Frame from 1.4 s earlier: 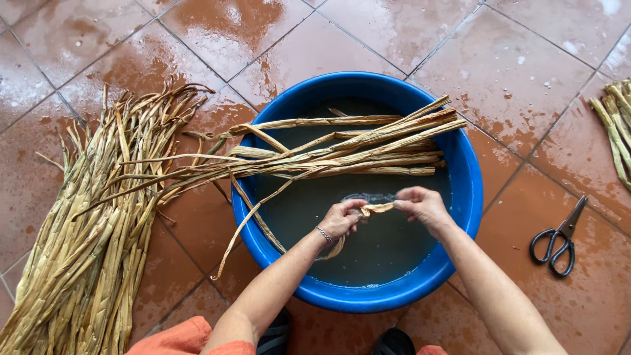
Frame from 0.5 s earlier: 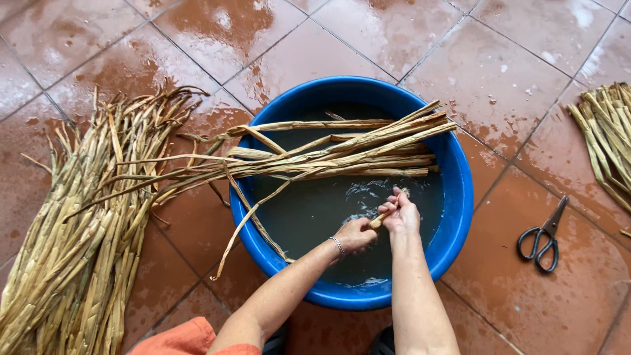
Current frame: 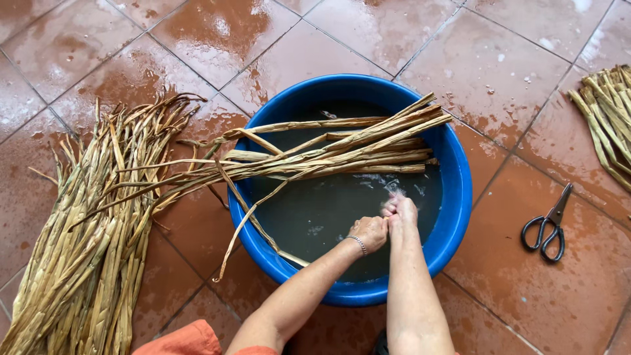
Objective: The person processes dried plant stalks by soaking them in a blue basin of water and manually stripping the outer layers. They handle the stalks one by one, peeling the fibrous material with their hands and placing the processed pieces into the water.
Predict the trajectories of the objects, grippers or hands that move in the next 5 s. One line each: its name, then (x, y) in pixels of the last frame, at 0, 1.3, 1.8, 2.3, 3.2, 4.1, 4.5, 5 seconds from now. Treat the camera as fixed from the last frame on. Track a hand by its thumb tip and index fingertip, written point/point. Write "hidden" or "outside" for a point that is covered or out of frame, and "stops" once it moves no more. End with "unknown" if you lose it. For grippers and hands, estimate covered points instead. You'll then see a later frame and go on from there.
bent dried stalk, gathered into a small bunch: (306, 263) (324, 219) (309, 247) (306, 242) (312, 230) (353, 235) (344, 258) (341, 264)
left hand: (386, 220)/(380, 230) (299, 224)/(299, 215) (395, 201)/(389, 200) (396, 205)/(385, 211) (323, 242)/(312, 245) (332, 204)/(336, 198) (325, 199)/(331, 196) (339, 198)/(335, 188)
right hand: (395, 192)/(392, 190) (418, 172)/(419, 178) (402, 183)/(399, 184) (407, 186)/(409, 186) (422, 186)/(421, 182) (378, 200)/(372, 190) (374, 210)/(370, 209) (367, 207)/(363, 204)

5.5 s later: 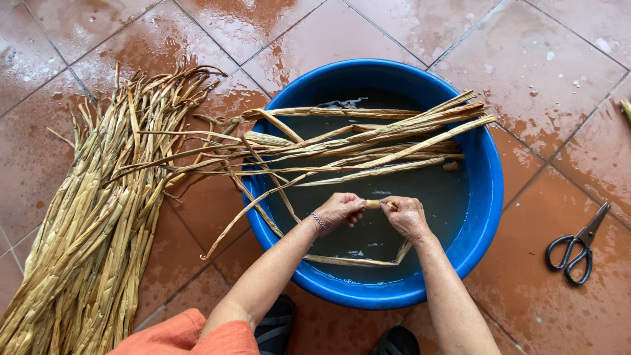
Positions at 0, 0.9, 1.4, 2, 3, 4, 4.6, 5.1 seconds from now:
bent dried stalk, gathered into a small bunch: (350, 262) (353, 264) (361, 249) (354, 243) (360, 236) (322, 239) (352, 235) (359, 237)
thin pale dried stalk: (330, 181) (330, 181) (329, 197) (348, 228) (332, 225) hidden hidden hidden
left hand: (365, 201)/(363, 210) (375, 213)/(376, 206) (352, 194)/(356, 187) (362, 224)/(359, 228) (389, 202)/(386, 196) (401, 221)/(393, 224) (343, 246)/(335, 247) (356, 220)/(353, 211)
right hand: (382, 203)/(381, 201) (383, 204)/(377, 202) (441, 174)/(437, 178) (434, 188)/(429, 190) (413, 181)/(420, 181) (416, 189)/(416, 191) (442, 197)/(441, 196) (428, 186)/(430, 181)

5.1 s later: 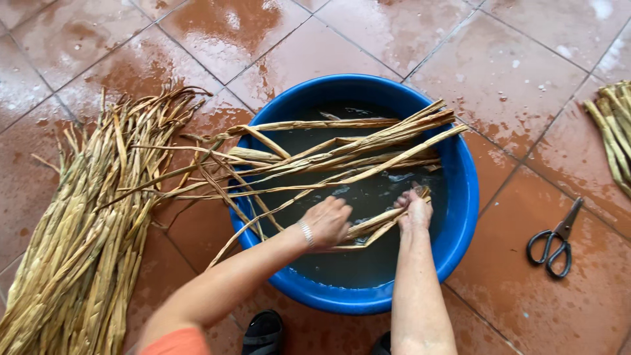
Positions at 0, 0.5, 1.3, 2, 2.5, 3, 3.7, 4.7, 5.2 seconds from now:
bent dried stalk, gathered into a small bunch: (350, 243) (357, 238) (317, 248) (344, 232) (329, 234) (347, 246) (339, 246) (317, 249) (313, 248)
long dried stalk with curled tip: (303, 193) (321, 194) (315, 235) (305, 232) (297, 231) hidden hidden hidden hidden
thick pale dried stalk: (380, 168) (380, 168) (380, 168) (380, 168) (380, 168) (365, 164) (325, 222) (317, 224) (303, 243)
left hand: (344, 226)/(341, 218) (374, 192)/(370, 191) (398, 201)/(395, 206) (353, 246)/(345, 247) (280, 245)/(274, 243) (384, 167)/(377, 157) (334, 222)/(340, 216) (392, 209)/(387, 209) (365, 247)/(362, 243)
right hand: (412, 190)/(414, 184) (419, 182)/(422, 187) (406, 186)/(403, 188) (420, 193)/(420, 194) (421, 191)/(420, 197) (419, 183)/(410, 191) (405, 181)/(406, 186) (398, 193)/(398, 192) (412, 200)/(411, 198)

